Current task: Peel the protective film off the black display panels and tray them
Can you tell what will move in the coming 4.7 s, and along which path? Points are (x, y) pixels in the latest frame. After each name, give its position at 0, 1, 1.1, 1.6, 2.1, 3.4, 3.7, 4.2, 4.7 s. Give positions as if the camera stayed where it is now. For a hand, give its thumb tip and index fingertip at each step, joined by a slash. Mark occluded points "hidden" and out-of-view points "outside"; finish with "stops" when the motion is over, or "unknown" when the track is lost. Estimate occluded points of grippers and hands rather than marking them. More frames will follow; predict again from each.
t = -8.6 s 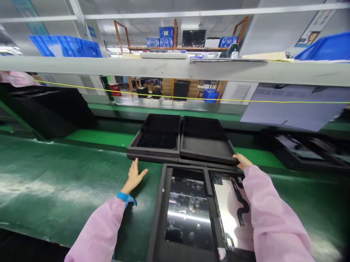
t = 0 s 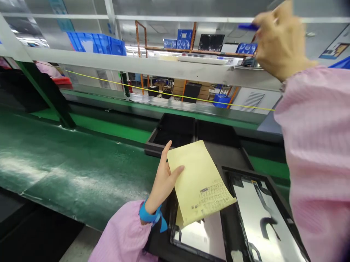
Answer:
yellow paper sheet: (200, 182) (243, 203) (246, 200) (259, 204) (253, 204) stops
blue ballpoint pen: (255, 28) (270, 187) (273, 189) (276, 183) (271, 187) (276, 191) (274, 191) stops
left hand: (185, 164)/(168, 142) (279, 231)/(271, 231) (279, 226)/(272, 227) (284, 260)/(263, 221) (273, 260)/(261, 223) (266, 249)/(261, 224) stops
right hand: (260, 34)/(258, 31) (252, 175)/(255, 181) (249, 179)/(256, 179) (265, 175)/(267, 177) (244, 176)/(244, 185) (243, 178)/(253, 190) stops

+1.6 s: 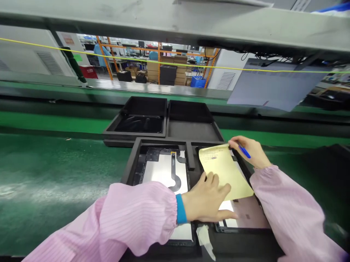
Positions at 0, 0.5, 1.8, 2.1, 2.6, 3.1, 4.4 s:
blue ballpoint pen: (240, 148) (236, 152) (240, 155) stops
left hand: (245, 222)/(228, 187) (236, 222)/(227, 189) (230, 213)/(227, 190) stops
right hand: (229, 141)/(233, 144) (210, 147)/(212, 157) (211, 150)/(221, 160) stops

